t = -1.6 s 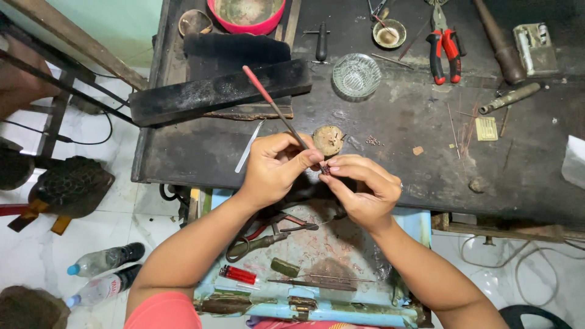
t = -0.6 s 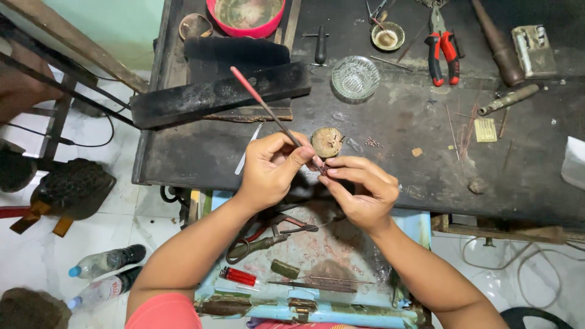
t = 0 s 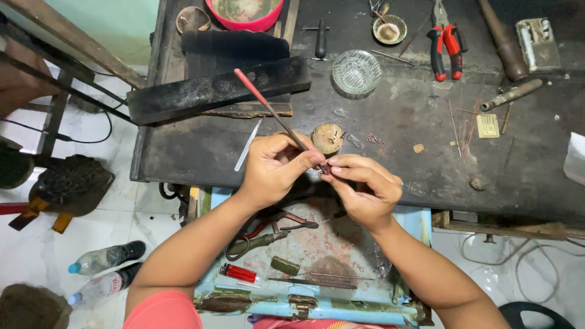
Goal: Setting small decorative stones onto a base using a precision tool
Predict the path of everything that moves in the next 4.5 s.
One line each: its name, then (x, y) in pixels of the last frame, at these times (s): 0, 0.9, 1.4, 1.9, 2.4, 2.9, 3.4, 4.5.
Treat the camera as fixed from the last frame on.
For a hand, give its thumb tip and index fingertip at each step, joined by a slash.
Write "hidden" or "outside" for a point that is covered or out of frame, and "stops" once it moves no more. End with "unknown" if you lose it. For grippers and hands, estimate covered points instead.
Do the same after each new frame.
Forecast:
red-handled needle file: (277, 117) (274, 123) (266, 116) (270, 118) (271, 129) (272, 131) (266, 117) (278, 119)
left hand: (322, 153)/(317, 153) (328, 161)/(322, 160) (310, 142)/(312, 147) (318, 148)/(315, 151) (323, 159)/(317, 158) (321, 156)/(316, 157) (314, 142)/(313, 150) (325, 157)/(315, 160)

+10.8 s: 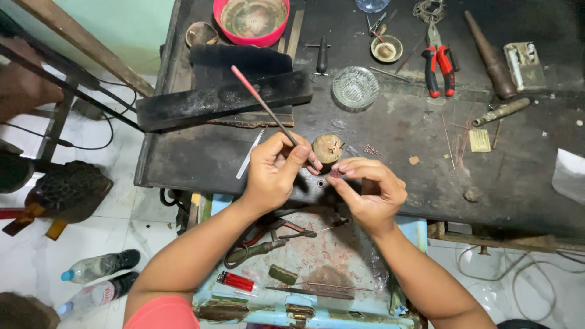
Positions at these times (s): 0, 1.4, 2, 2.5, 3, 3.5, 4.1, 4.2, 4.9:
red-handled needle file: (271, 114) (280, 179) (281, 163) (282, 161) (281, 161) (273, 165) (282, 177) (283, 172) (277, 159)
small beaded copper ornament: (335, 174) (347, 165) (341, 165) (341, 165) (343, 165) (342, 166) (338, 167) (337, 168) (332, 173)
left hand: (307, 143)/(312, 156) (326, 172)/(334, 173) (324, 166)/(329, 166) (320, 165)/(328, 166) (320, 165)/(328, 167) (321, 166)/(324, 168) (328, 171)/(328, 172) (327, 171)/(324, 171) (324, 168)/(319, 172)
right hand: (330, 176)/(346, 175) (346, 171)/(358, 167) (338, 171)/(348, 165) (340, 170)/(349, 166) (341, 170)/(350, 167) (340, 173)/(351, 168) (333, 172)/(345, 171) (332, 172)/(343, 172) (329, 176)/(338, 174)

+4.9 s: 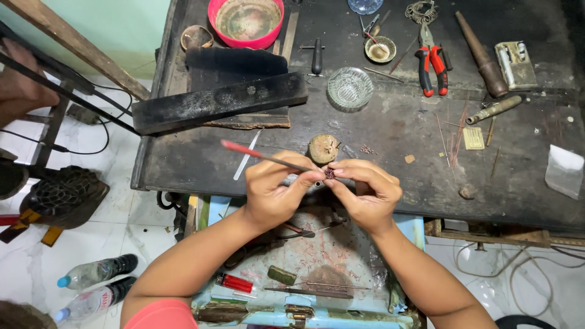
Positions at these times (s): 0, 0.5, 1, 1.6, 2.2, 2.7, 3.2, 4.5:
red-handled needle file: (274, 160) (255, 166) (346, 246) (269, 163) (264, 163) (278, 162) (276, 156) (277, 155)
small beaded copper ornament: (329, 174) (338, 172) (371, 158) (364, 182) (364, 179) (360, 182) (360, 182) (369, 170)
left hand: (321, 168)/(316, 172) (294, 156)/(302, 158) (335, 244)/(338, 240) (307, 157)/(323, 155) (299, 146)/(316, 139) (311, 147)/(325, 143) stops
right hand: (326, 177)/(335, 174) (336, 176)/(347, 170) (369, 163)/(382, 159) (361, 159)/(366, 148) (363, 185)/(362, 172) (365, 189)/(374, 169) (364, 190)/(375, 168) (376, 190)/(378, 171)

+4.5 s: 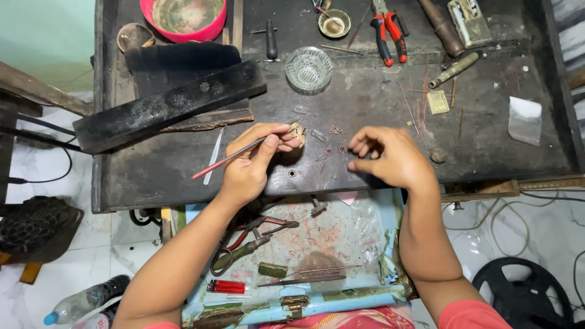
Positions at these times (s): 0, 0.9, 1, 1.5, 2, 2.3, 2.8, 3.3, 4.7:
small beaded copper ornament: (343, 150) (332, 154) (331, 154) (335, 151) (329, 138) (332, 134) (322, 137) (331, 145) (313, 152)
left hand: (275, 135)/(289, 130) (276, 135)/(290, 130) (276, 135)/(290, 130) (279, 136)/(291, 130) (264, 138)/(271, 128) (274, 136)/(280, 128) (280, 134)/(293, 128) (279, 136)/(292, 131) (281, 154)/(293, 156)
right hand: (353, 169)/(352, 149) (338, 160)/(346, 138) (337, 161)/(346, 138) (333, 158)/(344, 134) (331, 145)/(337, 129) (334, 140)/(340, 127) (325, 146)/(334, 123) (337, 149)/(347, 129) (314, 157)/(320, 146)

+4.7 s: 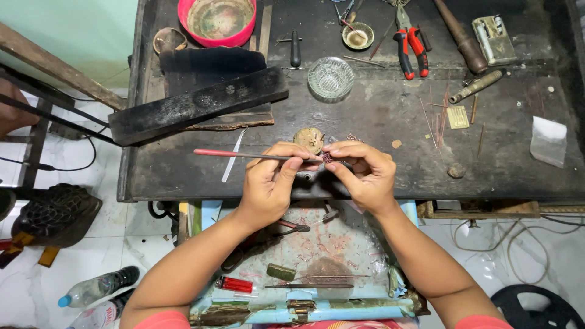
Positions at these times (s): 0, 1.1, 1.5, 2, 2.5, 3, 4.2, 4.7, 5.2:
left hand: (297, 156)/(308, 160) (299, 155)/(307, 161) (299, 155)/(308, 161) (300, 157)/(308, 163) (298, 156)/(305, 162) (303, 158)/(309, 163) (302, 159)/(309, 157) stops
right hand: (327, 162)/(334, 152) (321, 169)/(327, 162) (322, 170)/(327, 163) (322, 170)/(327, 164) (321, 170)/(328, 162) (318, 169)/(325, 165) (322, 165)/(327, 161) (322, 168)/(328, 165) (324, 168)/(331, 164)

